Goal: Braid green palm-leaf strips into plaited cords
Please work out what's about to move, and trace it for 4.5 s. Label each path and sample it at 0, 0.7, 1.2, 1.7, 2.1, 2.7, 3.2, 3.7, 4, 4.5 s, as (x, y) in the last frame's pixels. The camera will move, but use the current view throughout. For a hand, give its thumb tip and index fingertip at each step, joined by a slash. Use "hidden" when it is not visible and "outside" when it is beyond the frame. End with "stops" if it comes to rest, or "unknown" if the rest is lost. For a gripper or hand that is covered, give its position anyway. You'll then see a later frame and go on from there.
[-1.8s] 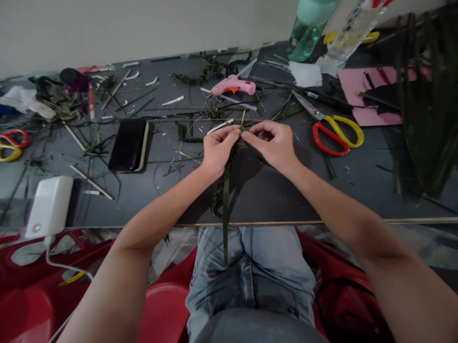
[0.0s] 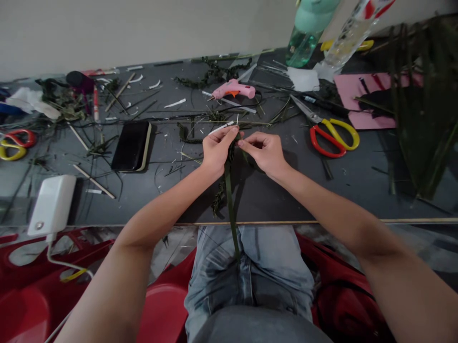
green palm-leaf braid with loose strip ends: (227, 176) (229, 177) (231, 179) (231, 175) (225, 172) (230, 173) (240, 173) (242, 174) (239, 172) (252, 171)
left hand: (238, 125)/(238, 129) (253, 148)/(251, 149) (255, 155)/(255, 154) (254, 141)/(245, 142) (255, 134)/(249, 135) (242, 123)/(241, 132) (249, 133)/(245, 136) (249, 141)/(244, 132) (243, 141)/(241, 126) (251, 138)/(239, 111)
right hand: (234, 142)/(240, 147) (250, 153)/(245, 144) (250, 158)/(242, 151) (251, 140)/(251, 142) (253, 129)/(250, 132) (237, 133)/(250, 148) (246, 128)/(251, 132) (246, 131)/(246, 128) (242, 133)/(243, 132) (249, 123)/(247, 134)

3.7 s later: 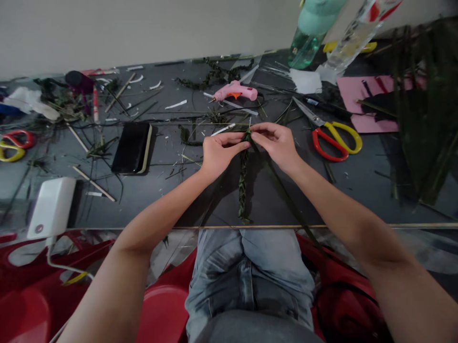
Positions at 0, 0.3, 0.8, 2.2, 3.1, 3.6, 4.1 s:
green palm-leaf braid with loose strip ends: (243, 177) (240, 176) (253, 175) (253, 174) (246, 175) (246, 183) (248, 182)
left hand: (250, 144)/(245, 135) (244, 144)/(241, 129) (253, 142)/(240, 115) (248, 136)/(245, 135) (243, 133)/(241, 133) (247, 144)/(245, 143) (250, 144)/(249, 140)
right hand: (247, 135)/(247, 132) (244, 137)/(244, 135) (250, 127)/(248, 138) (244, 145)/(252, 146) (245, 146)/(251, 148) (243, 151)/(249, 154) (243, 150)/(251, 151)

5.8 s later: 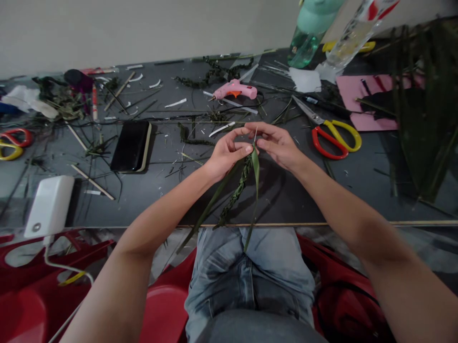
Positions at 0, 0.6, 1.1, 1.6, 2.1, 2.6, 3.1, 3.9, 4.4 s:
left hand: (257, 148)/(253, 136) (256, 147)/(250, 146) (248, 142)/(245, 137) (244, 140)/(241, 138) (234, 130)/(233, 128) (240, 138)/(236, 134) (240, 136)/(236, 134) (244, 138)/(241, 134) (246, 142)/(245, 135)
right hand: (255, 143)/(246, 131) (252, 146)/(254, 147) (244, 141)/(247, 149) (249, 148)/(266, 157) (249, 146)/(242, 145) (255, 135)/(255, 135) (249, 144)/(244, 145) (281, 113)/(279, 122) (256, 129)/(257, 133)

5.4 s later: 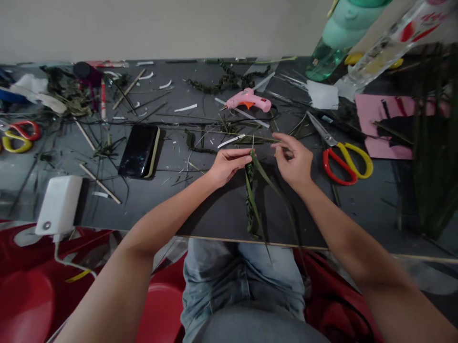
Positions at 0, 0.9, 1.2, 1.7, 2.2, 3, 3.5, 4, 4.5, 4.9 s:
green palm-leaf braid with loose strip ends: (250, 191) (250, 194) (249, 197) (243, 195) (241, 200) (233, 196) stops
right hand: (275, 146)/(272, 137) (264, 156)/(259, 148) (260, 164)/(253, 160) (255, 164)/(249, 162) (251, 166)/(251, 161) (262, 157)/(257, 162) (258, 161)/(256, 156) (260, 159)/(257, 157) (259, 153)/(257, 152) (262, 156)/(259, 155)

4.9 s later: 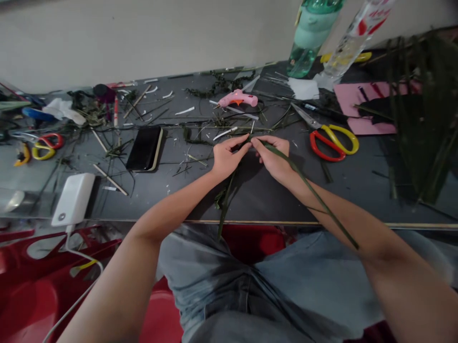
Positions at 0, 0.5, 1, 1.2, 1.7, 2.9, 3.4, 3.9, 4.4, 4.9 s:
green palm-leaf braid with loose strip ends: (230, 178) (230, 179) (228, 180) (227, 179) (226, 179) (219, 173) (219, 167) (211, 175) (216, 173) (220, 174)
left hand: (250, 144)/(251, 136) (248, 143)/(250, 134) (252, 145)/(250, 137) (250, 143)/(250, 137) (246, 140)/(248, 139) (237, 136)/(238, 136) (232, 131)/(232, 130) (246, 151)/(245, 150) (238, 151)/(234, 153) (248, 146)/(244, 146)
right hand: (251, 138)/(250, 140) (250, 139)/(249, 140) (251, 141)/(249, 143) (250, 141)/(249, 143) (250, 139)/(254, 139) (261, 129)/(258, 124) (265, 137)/(265, 133) (261, 136)/(264, 140) (262, 144)/(257, 139) (260, 129)/(255, 124)

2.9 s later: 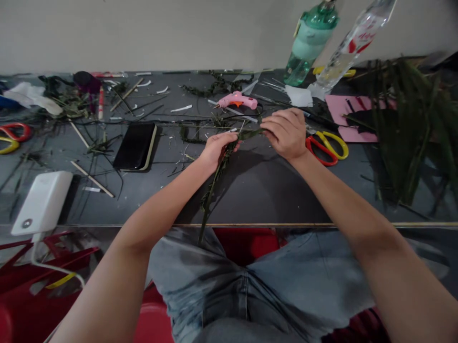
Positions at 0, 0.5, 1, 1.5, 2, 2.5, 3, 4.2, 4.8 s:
green palm-leaf braid with loose strip ends: (218, 173) (218, 168) (210, 176) (217, 174) (219, 175) (222, 176) (222, 178) (226, 180) (220, 174)
left hand: (238, 137)/(239, 137) (232, 132)/(233, 130) (245, 153)/(245, 152) (243, 151)/(236, 154) (249, 148)/(246, 147) (242, 141)/(243, 140) (244, 140)/(242, 142) (253, 150)/(252, 148) (247, 141)/(246, 139)
right hand: (261, 132)/(258, 127) (265, 139)/(265, 136) (263, 138)/(264, 142) (264, 146)/(256, 141) (262, 131)/(257, 127) (254, 139)/(250, 131) (252, 142)/(246, 140) (265, 135)/(260, 164) (250, 140)/(249, 151)

